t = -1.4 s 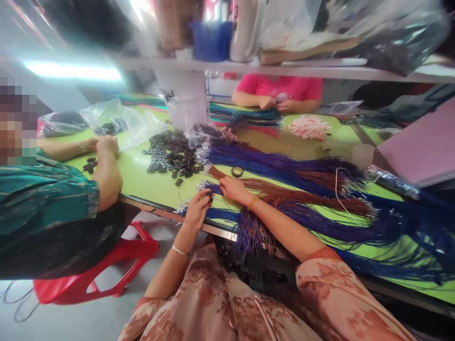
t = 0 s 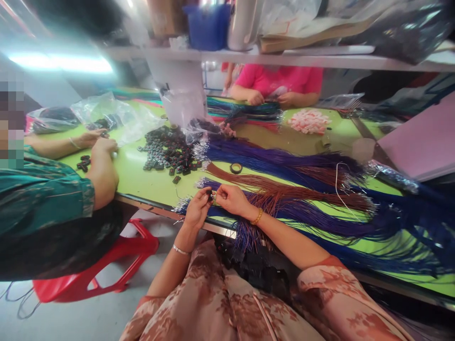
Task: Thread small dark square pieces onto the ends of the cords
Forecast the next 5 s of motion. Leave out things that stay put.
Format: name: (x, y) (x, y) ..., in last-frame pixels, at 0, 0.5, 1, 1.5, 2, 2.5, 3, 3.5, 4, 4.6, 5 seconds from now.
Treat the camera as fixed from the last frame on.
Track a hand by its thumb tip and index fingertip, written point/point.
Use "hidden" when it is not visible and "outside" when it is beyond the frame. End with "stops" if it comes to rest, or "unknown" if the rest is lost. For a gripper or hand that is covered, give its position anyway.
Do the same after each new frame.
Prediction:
small black square connector: (212, 195) (211, 195) (213, 196) (212, 195) (213, 195) (212, 195) (211, 195) (212, 196) (212, 196) (217, 204) hidden
thin brown cord: hidden hidden hidden hidden hidden (253, 181) (251, 187) (253, 194) (253, 194) hidden hidden
left hand: (209, 196)/(210, 189) (212, 197)/(210, 189) (213, 197)/(211, 190) (212, 196)/(211, 189) (212, 196)/(211, 190) (212, 196)/(211, 190) (212, 196)/(210, 189) (211, 196)/(210, 189) (214, 198)/(212, 190) (222, 209)/(222, 201) (265, 257)/(274, 244)
right hand: (216, 197)/(219, 199) (214, 197)/(218, 200) (217, 198)/(218, 200) (223, 175)/(223, 177) (223, 174)/(224, 172) (221, 169)/(221, 170) (214, 181)/(215, 185) (217, 194)/(221, 198) (218, 196)/(218, 198) (218, 188)/(218, 193) (211, 208)/(213, 208)

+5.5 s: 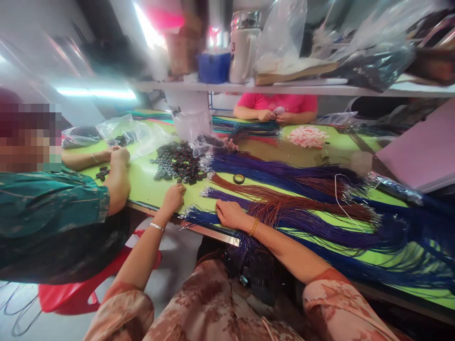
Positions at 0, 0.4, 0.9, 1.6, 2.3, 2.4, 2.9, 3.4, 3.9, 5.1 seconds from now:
small black square connector: (179, 188) (176, 187) (194, 195) (209, 201) stops
right hand: (218, 210)/(218, 210) (223, 203)/(225, 206) (215, 199)/(216, 199) (214, 202)/(216, 206) (214, 203)/(215, 207) (214, 204)/(215, 208) (224, 194)/(224, 194) (225, 190)/(225, 190) (211, 188)/(211, 190) (214, 203)/(215, 205)

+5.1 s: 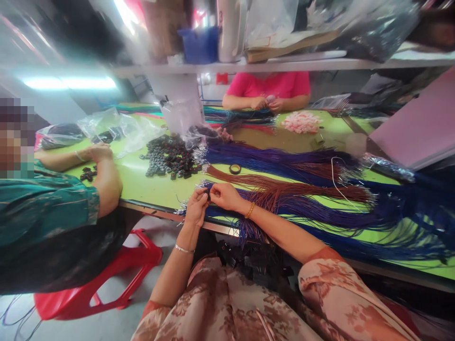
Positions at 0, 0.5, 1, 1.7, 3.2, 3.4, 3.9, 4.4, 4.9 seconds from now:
small black square connector: (208, 193) (208, 194) (210, 194) (208, 194) (210, 194) (221, 205) hidden hidden hidden
left hand: (209, 194)/(205, 190) (210, 194)/(206, 190) (209, 193)/(206, 190) (208, 193)/(205, 190) (211, 194)/(208, 190) (225, 210)/(226, 202) (212, 198)/(214, 191) (184, 183)/(188, 180) (186, 191)/(187, 191)
right hand: (211, 196)/(212, 198) (212, 194)/(213, 196) (216, 175)/(217, 176) (207, 176)/(207, 178) (214, 192)/(215, 195) (215, 184)/(215, 188) (210, 205)/(209, 206) (210, 194)/(210, 196) (214, 187)/(213, 188)

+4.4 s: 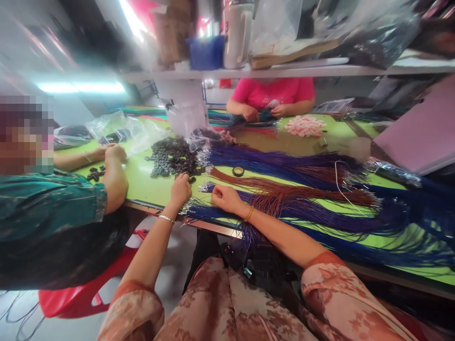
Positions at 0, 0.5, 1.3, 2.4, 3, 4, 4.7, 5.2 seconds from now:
small black square connector: (192, 180) (192, 186) (186, 189) (199, 196) (206, 198) (208, 200) (205, 198) (210, 196)
thin purple cord: hidden hidden hidden (275, 205) (275, 211) (272, 217) hidden hidden
left hand: (189, 185)/(192, 181) (190, 191)/(191, 192) (184, 194)/(187, 187) (199, 200)/(198, 190) (207, 204)/(206, 193) (212, 206)/(208, 196) (205, 202)/(204, 191) (209, 196)/(207, 191)
right hand: (214, 196)/(214, 197) (218, 188)/(217, 190) (226, 186)/(226, 188) (210, 184)/(211, 187) (216, 201)/(216, 203) (215, 204)/(217, 209) (221, 187)/(221, 188) (222, 183)/(222, 183)

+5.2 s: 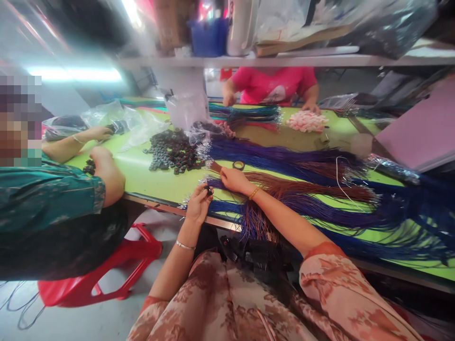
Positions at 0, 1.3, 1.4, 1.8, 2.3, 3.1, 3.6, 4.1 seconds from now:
thin brown cord: (259, 183) (255, 191) (255, 191) (255, 193) (254, 192) hidden hidden hidden
right hand: (221, 177)/(222, 177) (214, 191)/(218, 195) (214, 191)/(217, 195) (214, 192)/(216, 195) (215, 193)/(217, 195) (215, 170)/(215, 172) (218, 167)/(217, 168) (218, 173)/(217, 175)

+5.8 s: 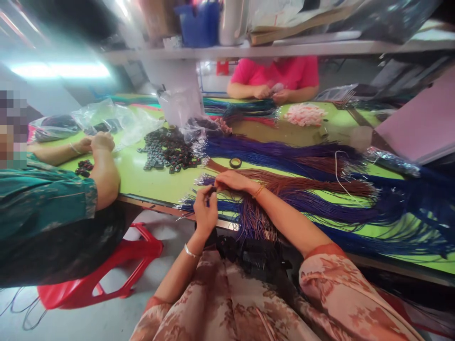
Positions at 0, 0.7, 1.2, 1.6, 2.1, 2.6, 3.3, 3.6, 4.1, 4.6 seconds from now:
small black square connector: hidden hidden (173, 176) (190, 183) (202, 190) (203, 190) (203, 192) (204, 191) stops
thin brown cord: hidden hidden hidden hidden hidden hidden hidden (259, 181) (268, 178) (276, 177)
left hand: (219, 196)/(216, 189) (177, 176)/(180, 168) (173, 179)/(173, 176) (190, 186)/(189, 180) (201, 190)/(201, 182) (203, 192)/(202, 184) (204, 194)/(202, 186) (205, 193)/(203, 184) (206, 191)/(205, 188) (207, 191)/(205, 188)
right hand: (217, 181)/(216, 190) (211, 193)/(210, 189) (210, 186)/(209, 187) (209, 189)/(209, 190) (210, 191)/(210, 192) (211, 193)/(210, 194) (211, 188)/(210, 191) (221, 180)/(221, 181) (230, 173)/(229, 174) (237, 170)/(237, 170)

